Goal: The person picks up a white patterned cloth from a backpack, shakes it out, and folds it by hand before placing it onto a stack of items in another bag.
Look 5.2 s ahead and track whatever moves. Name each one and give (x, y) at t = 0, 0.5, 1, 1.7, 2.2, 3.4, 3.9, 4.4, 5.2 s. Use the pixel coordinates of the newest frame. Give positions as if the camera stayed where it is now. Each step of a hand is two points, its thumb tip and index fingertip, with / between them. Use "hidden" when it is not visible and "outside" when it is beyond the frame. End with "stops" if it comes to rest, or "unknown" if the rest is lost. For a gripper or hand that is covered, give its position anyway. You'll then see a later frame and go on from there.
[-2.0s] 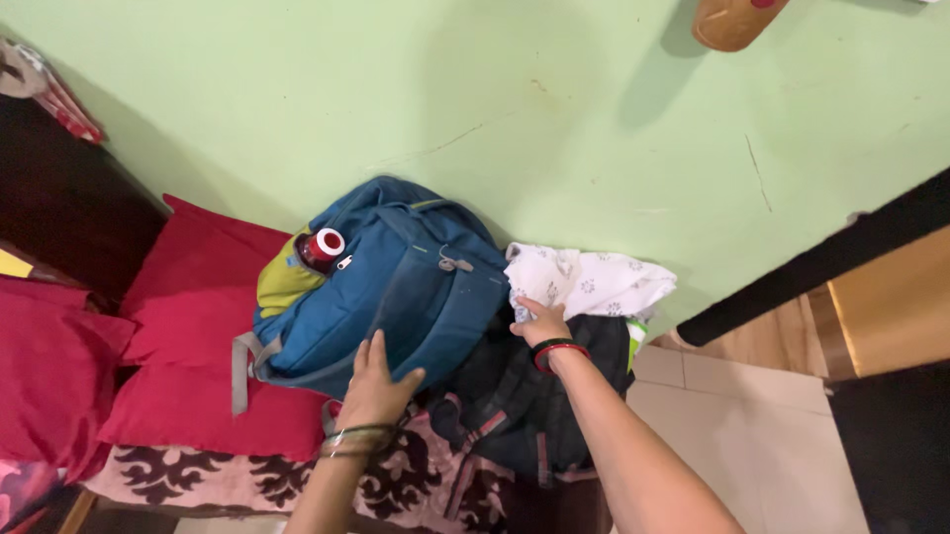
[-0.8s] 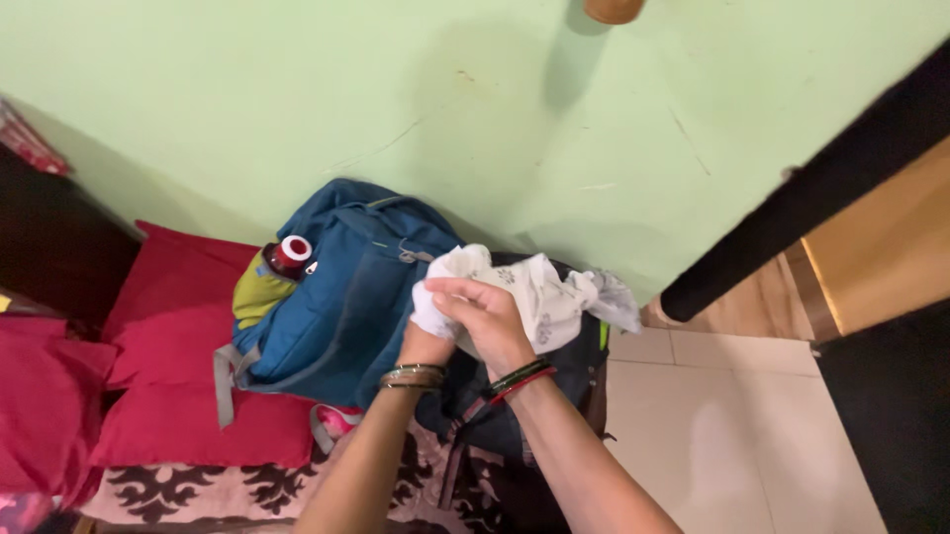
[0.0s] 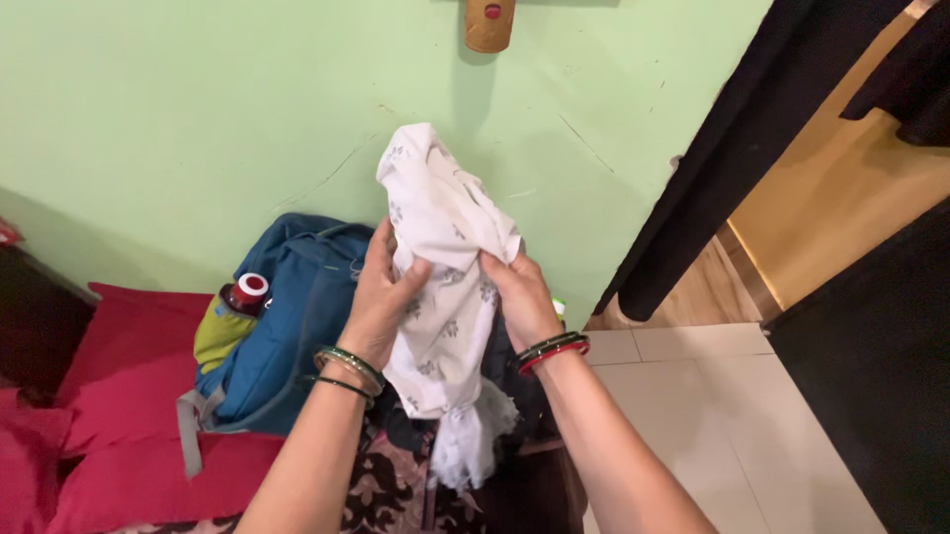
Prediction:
white floral-patterned cloth: (445, 289) (416, 301) (400, 306) (411, 338) (392, 391) (359, 342) (373, 363) (377, 366) (391, 397)
left hand: (430, 260)/(408, 214) (342, 247)/(350, 247) (399, 237)/(392, 220) (454, 351)/(430, 316) (377, 345)/(379, 342) (379, 318)/(381, 306) (377, 323)/(325, 295) (327, 322)/(351, 296) (390, 360)/(368, 304)
right hand: (485, 253)/(467, 239) (496, 209)/(470, 209) (412, 280)/(405, 254) (403, 290)/(394, 275) (407, 374)/(432, 322) (388, 380)/(405, 325) (380, 364)/(391, 298) (396, 347)/(390, 292) (398, 296)/(390, 293)

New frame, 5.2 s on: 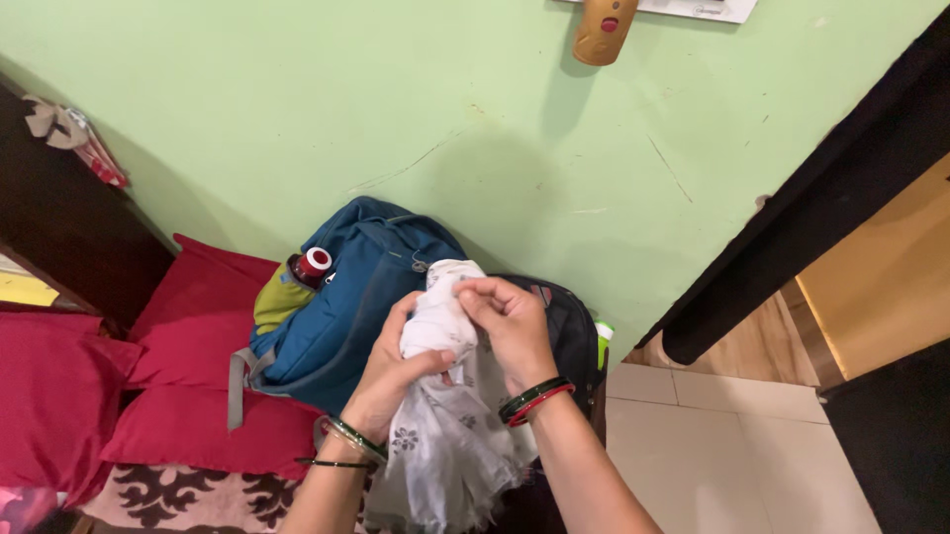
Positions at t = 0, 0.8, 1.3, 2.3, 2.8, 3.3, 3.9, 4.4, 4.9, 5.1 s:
white floral-patterned cloth: (442, 393) (433, 405) (460, 413) (449, 414) (453, 383) (424, 381) (428, 389) (448, 387) (438, 380) (436, 394)
left hand: (449, 356)/(435, 296) (396, 343)/(439, 356) (432, 403)/(442, 344) (433, 369)/(426, 345) (464, 382)/(437, 329) (424, 354)/(429, 341) (434, 354)/(427, 341) (455, 352)/(445, 339) (437, 366)/(409, 318) (420, 374)/(397, 331)
right hand: (466, 294)/(457, 289) (454, 367)/(440, 303) (480, 366)/(452, 325) (458, 358)/(446, 331) (464, 333)/(461, 320) (439, 348)/(446, 341) (443, 323)/(453, 333) (462, 303)/(469, 315) (456, 315)/(463, 329) (440, 330)/(445, 339)

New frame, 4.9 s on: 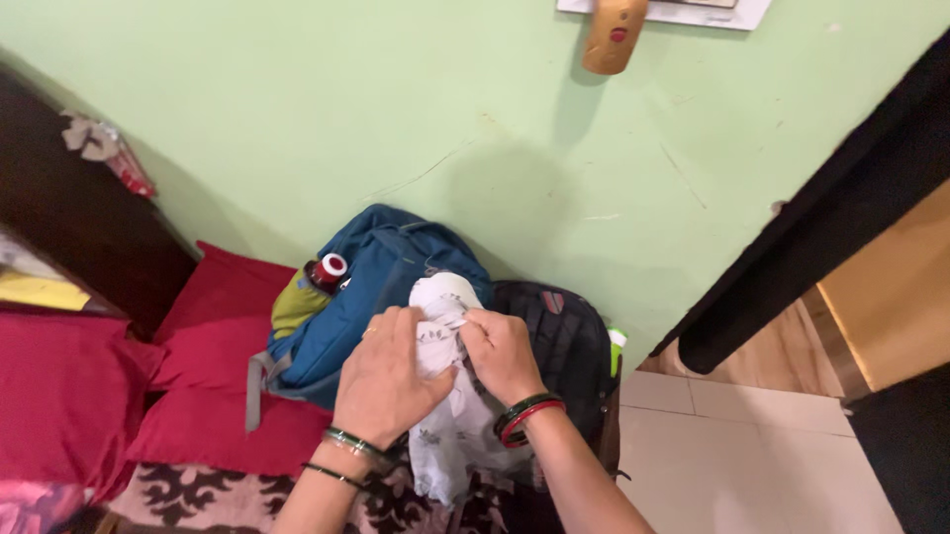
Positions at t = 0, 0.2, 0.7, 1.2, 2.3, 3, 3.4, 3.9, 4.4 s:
white floral-patterned cloth: (450, 386) (448, 399) (421, 420) (391, 423) (386, 413) (386, 433) (405, 429) (353, 431) (355, 478)
left hand: (449, 371)/(421, 324) (432, 379)/(409, 336) (396, 390)/(388, 366) (396, 391)/(384, 370) (372, 394)/(358, 362) (389, 391)/(377, 366) (398, 412)/(382, 392) (333, 415)/(318, 386) (338, 437)/(334, 404)
right hand: (467, 320)/(474, 334) (451, 336)/(457, 344) (410, 359)/(408, 328) (401, 344)/(405, 336) (390, 362)/(378, 323) (390, 355)/(394, 346) (399, 331)/(408, 329) (353, 372)/(335, 337) (342, 353)/(343, 344)

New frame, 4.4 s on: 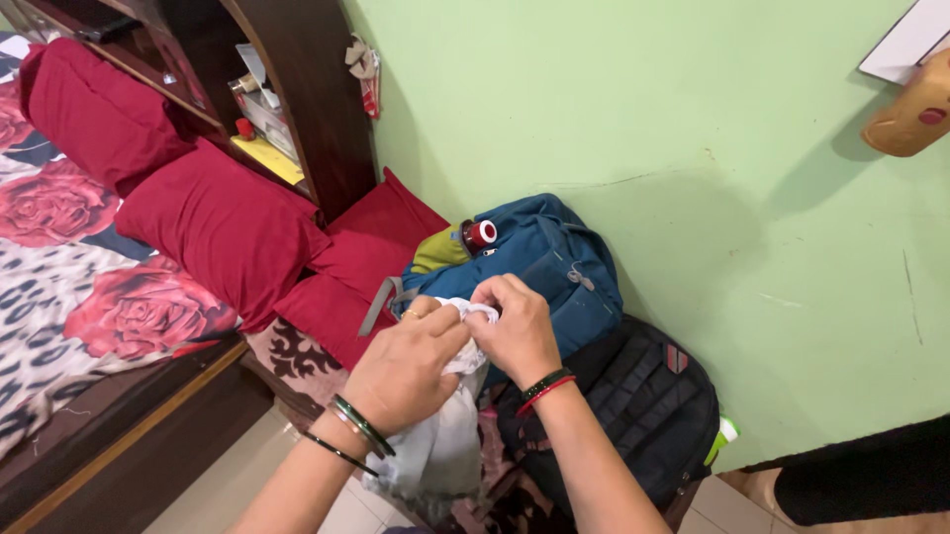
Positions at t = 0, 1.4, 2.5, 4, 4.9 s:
white floral-patterned cloth: (445, 415) (435, 403) (416, 369) (440, 363) (435, 373)
left hand: (449, 374)/(460, 345) (414, 354)/(432, 329) (385, 345)/(374, 321) (438, 379)/(453, 299) (421, 345)/(430, 306)
right hand: (476, 307)/(480, 300) (451, 362)/(425, 329) (452, 329)/(447, 311) (475, 304)/(466, 300) (454, 330)/(448, 310)

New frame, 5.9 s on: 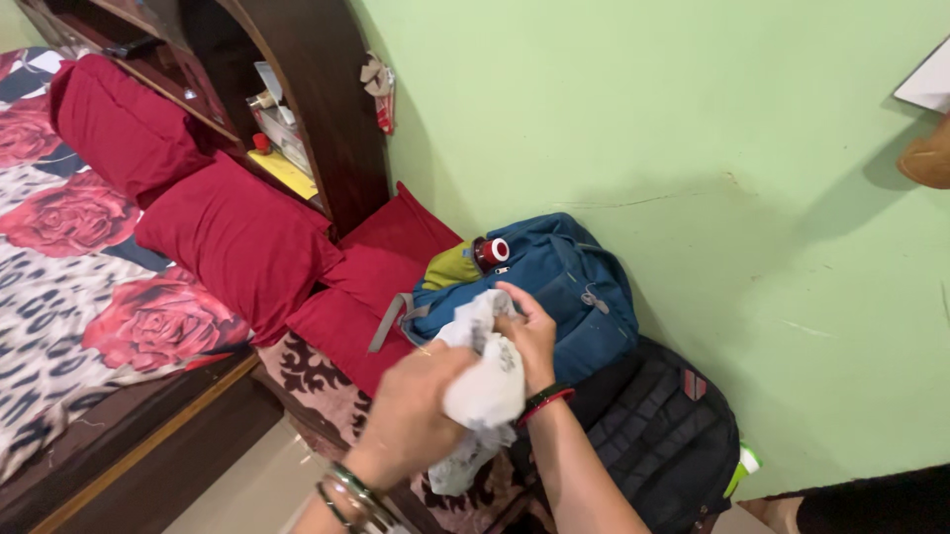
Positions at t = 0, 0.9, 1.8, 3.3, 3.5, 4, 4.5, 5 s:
white floral-patterned cloth: (482, 383) (460, 362) (447, 400) (475, 361) (467, 368) (481, 335) (475, 357) (475, 358)
left hand: (474, 399)/(479, 372) (423, 323)/(402, 304) (377, 339)/(427, 332) (477, 342)/(470, 306) (440, 327)/(440, 308) (492, 355)/(473, 338) (454, 314)/(456, 287) (469, 285)/(481, 253)
right hand: (490, 317)/(496, 284) (514, 316)/(507, 321) (502, 441)/(472, 428) (474, 348)/(465, 310) (466, 340)/(467, 295) (493, 292)/(487, 273) (526, 278)/(510, 262) (466, 324)/(472, 281)

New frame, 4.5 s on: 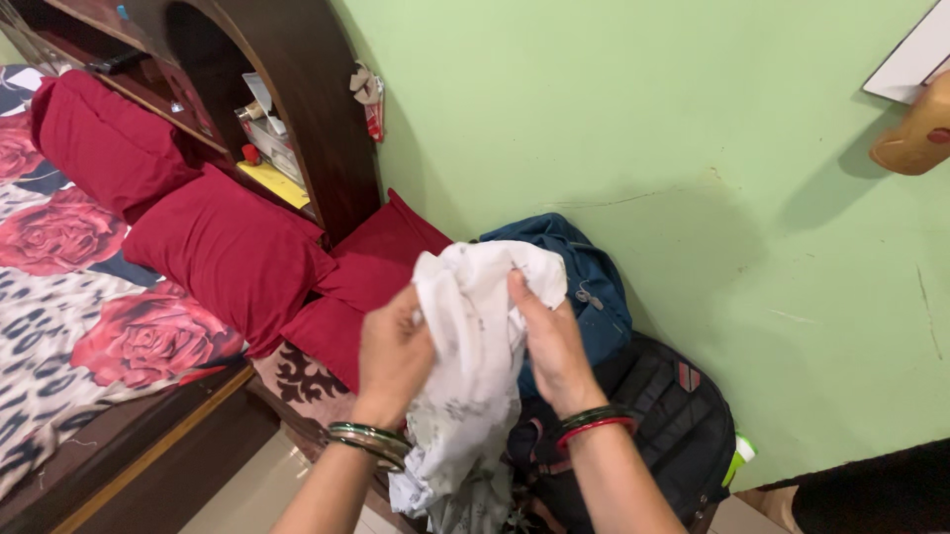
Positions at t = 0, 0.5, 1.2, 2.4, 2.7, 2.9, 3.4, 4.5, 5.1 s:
white floral-patterned cloth: (469, 356) (469, 357) (411, 366) outside outside outside outside outside outside
left hand: (446, 314)/(447, 288) (460, 285)/(470, 254) (348, 256)/(357, 256) unknown
right hand: (516, 276)/(499, 261) (458, 324)/(463, 281) (436, 248)/(411, 242) (53, 498)/(54, 465) (231, 360)/(251, 363) (277, 319)/(273, 325) (245, 293)/(218, 291) (83, 278)/(43, 231) (210, 235)/(193, 232)

